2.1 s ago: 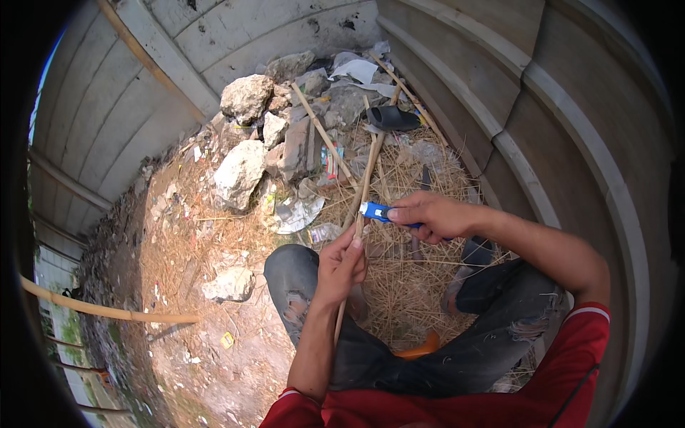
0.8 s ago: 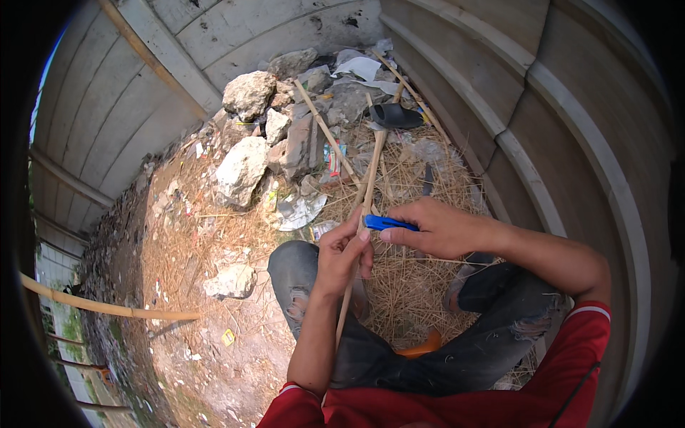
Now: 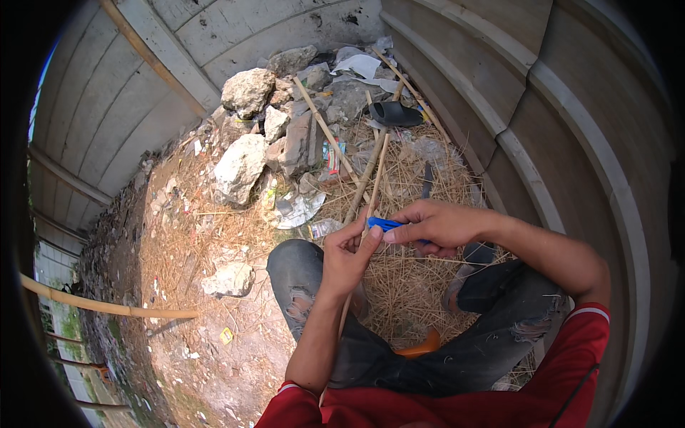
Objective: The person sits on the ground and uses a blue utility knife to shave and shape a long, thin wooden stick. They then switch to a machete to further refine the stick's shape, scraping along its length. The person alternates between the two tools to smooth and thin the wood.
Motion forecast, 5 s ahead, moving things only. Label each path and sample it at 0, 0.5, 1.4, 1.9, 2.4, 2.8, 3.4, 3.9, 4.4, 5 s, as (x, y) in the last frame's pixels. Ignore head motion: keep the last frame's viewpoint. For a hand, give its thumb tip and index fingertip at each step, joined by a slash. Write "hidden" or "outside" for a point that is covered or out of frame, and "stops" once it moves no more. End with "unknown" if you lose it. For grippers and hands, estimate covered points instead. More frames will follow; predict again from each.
blue utility knife: (398, 229) (399, 231) (388, 234) (398, 232) (415, 242) (413, 239) (412, 237) (409, 238) (407, 242) (407, 245)
thin shaved bamboo stick: (361, 242) (360, 242) (354, 246) (355, 248) (359, 250) (357, 251) (359, 251) (357, 252) stops
left hand: (380, 231)/(371, 209) (381, 231)/(378, 215) (369, 229)/(364, 221) (374, 229)/(377, 215) (362, 229)/(379, 210) (380, 235)/(379, 202) (385, 234)/(383, 211) (386, 234)/(381, 237) (384, 238)/(380, 238) (382, 240)/(378, 241)
right hand: (392, 239)/(399, 249) (391, 241)/(411, 248) (373, 242)/(374, 247) (384, 243)/(394, 249) (396, 244)/(400, 256) (388, 240)/(404, 257) (393, 239)/(404, 251) (390, 238)/(403, 250) (384, 240)/(403, 253) (383, 243)/(401, 254)

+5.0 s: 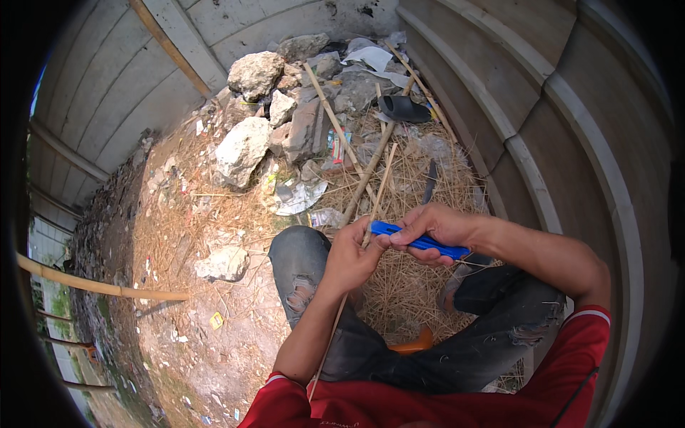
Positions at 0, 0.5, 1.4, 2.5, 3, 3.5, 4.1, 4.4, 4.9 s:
blue utility knife: (417, 241) (411, 243) (408, 230) (412, 244) (403, 246) (421, 224) (419, 242) (419, 243) (409, 242)
left hand: (390, 234)/(385, 235) (386, 234)/(383, 234) (386, 231)/(379, 248) (385, 238)/(386, 244) (386, 236)/(382, 241) (385, 231)/(384, 235) (384, 235)/(387, 208) (386, 238)/(387, 213) (386, 234)/(385, 216)
right hand: (394, 236)/(411, 250) (385, 237)/(397, 254) (388, 225)/(398, 241) (387, 237)/(407, 254) (385, 240)/(397, 257) (398, 215)/(417, 236) (392, 235)/(416, 256) (390, 234)/(412, 254) (385, 235)/(403, 254)

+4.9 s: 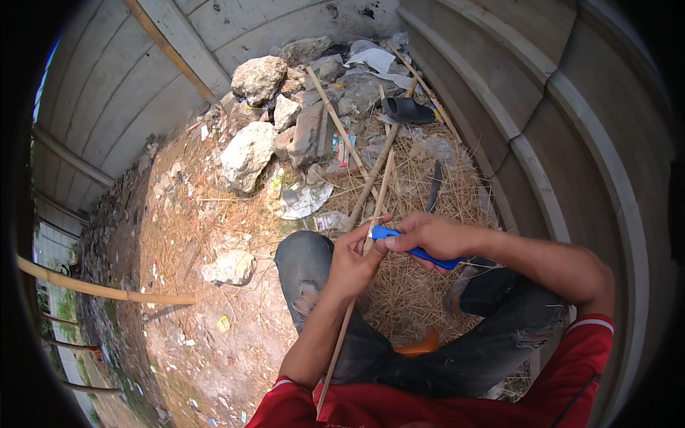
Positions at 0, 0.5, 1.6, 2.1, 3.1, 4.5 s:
blue utility knife: (412, 246) (419, 235) (410, 245) (456, 135) (416, 187) (398, 223)
left hand: (390, 238)/(389, 220) (372, 231)/(385, 220) (379, 233)/(377, 215) (395, 246)/(395, 234) (384, 237)/(392, 219) (375, 239)/(389, 231)
right hand: (388, 240)/(407, 258) (396, 226)/(415, 247) (386, 241)/(410, 258) (443, 103)/(449, 131) (401, 197)/(421, 197) (389, 235)/(413, 227)

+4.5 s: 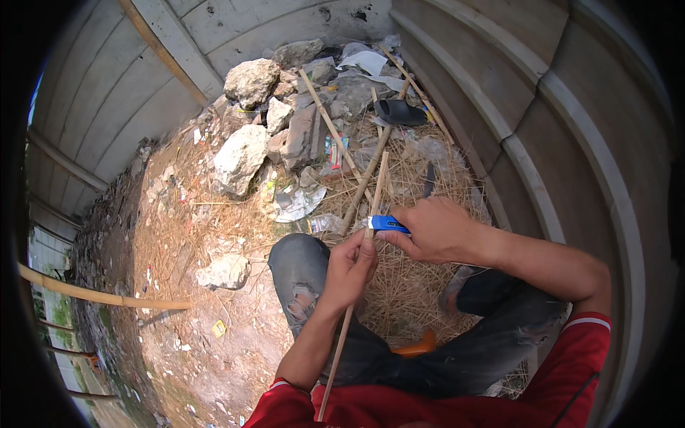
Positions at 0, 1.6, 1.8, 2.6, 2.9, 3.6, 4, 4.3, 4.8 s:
blue utility knife: (393, 225) (407, 193) (448, 140) (460, 127) (448, 135) (452, 159) (459, 188) (451, 187) (441, 199)
thin shaved bamboo stick: (361, 265) (361, 267) (377, 253) (279, 289) (294, 319) hidden hidden hidden hidden
wide bamboo strip with a node: (332, 128) (332, 128) (332, 128) (332, 128) (332, 128) (332, 128) (332, 128) (332, 128) (340, 142)
left hand: (370, 241)/(384, 233) (376, 241)/(387, 225) (390, 260)/(391, 231) (295, 351)/(291, 344) (309, 394)/(300, 391) (382, 223)/(376, 216) (381, 212)/(369, 208) (378, 204)/(372, 201) (360, 175)/(345, 171)
right hand: (384, 237)/(408, 228) (386, 212)/(399, 212) (420, 143)/(426, 157) (435, 142)/(437, 142) (426, 154)/(430, 153) (435, 174)/(440, 175) (444, 199)/(447, 200) (438, 200)/(440, 201) (431, 209)/(433, 210)

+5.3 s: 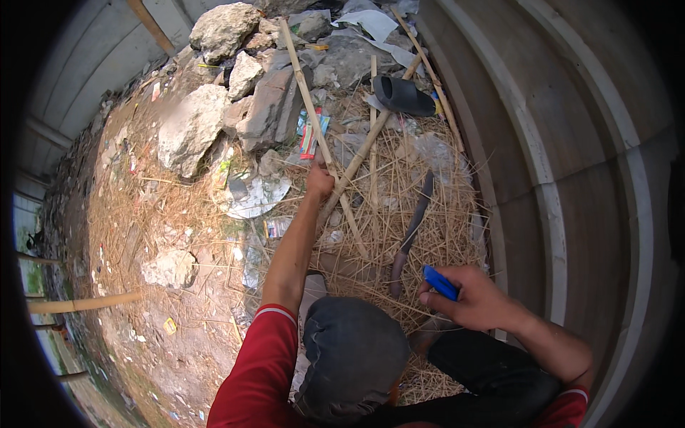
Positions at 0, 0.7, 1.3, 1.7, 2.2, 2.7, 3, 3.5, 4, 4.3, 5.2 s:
blue utility knife: (442, 285) (440, 346) hidden hidden outside (437, 310) (455, 285) (452, 297) stops
wide bamboo strip with a node: (320, 136) (273, 68) (283, 50) (548, 122) (398, 397) (313, 292) (347, 280) (357, 298) (355, 273) (390, 319) (364, 350)
machete: (413, 230) (413, 230) (413, 230) (413, 230) (413, 230) (413, 230) (413, 230) (420, 243) (518, 271) (390, 368) (567, 397)
left hand: (332, 175)/(319, 162) (291, 82)/(279, 70) (293, 25)/(290, 6) (474, 156)/(455, 78) (212, 185)/(340, 96) (275, 174)/(346, 204) (313, 199)/(356, 220) (317, 215)/(352, 230) (302, 168)/(359, 202) (331, 204)/(372, 231) (272, 237)/(356, 246)
right hand: (425, 300)/(428, 298) (415, 297)/(421, 292) (440, 292)/(452, 261) (444, 244)/(458, 212) (368, 309)/(370, 302) (432, 252)/(433, 246) (418, 255)/(435, 243) (403, 260)/(407, 260) (476, 296)/(463, 299) (402, 369)/(386, 375) (468, 402)/(434, 401)

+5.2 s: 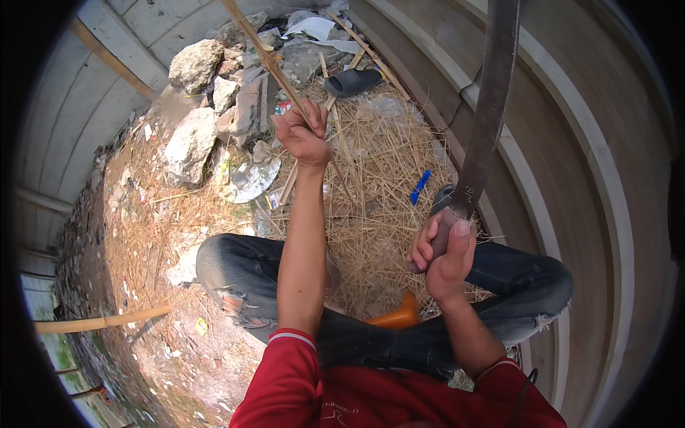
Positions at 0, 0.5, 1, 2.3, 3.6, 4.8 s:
wide bamboo strip with a node: (300, 107) (285, 113) (282, 105) (296, 95) (292, 95) (279, 99)
machete: (484, 134) (455, 142) (413, 200) (469, 155) (397, 256) (419, 265)
left hand: (264, 118)/(312, 127) (247, 119)/(296, 135) (272, 108)/(304, 131) (305, 89)/(316, 111) (305, 91)/(312, 101) (290, 94)/(301, 109)
right hand: (442, 223)/(420, 244) (433, 219)/(416, 242) (413, 247)/(407, 268) (415, 260)/(402, 274) (385, 270)/(385, 290) (397, 268)/(393, 287)

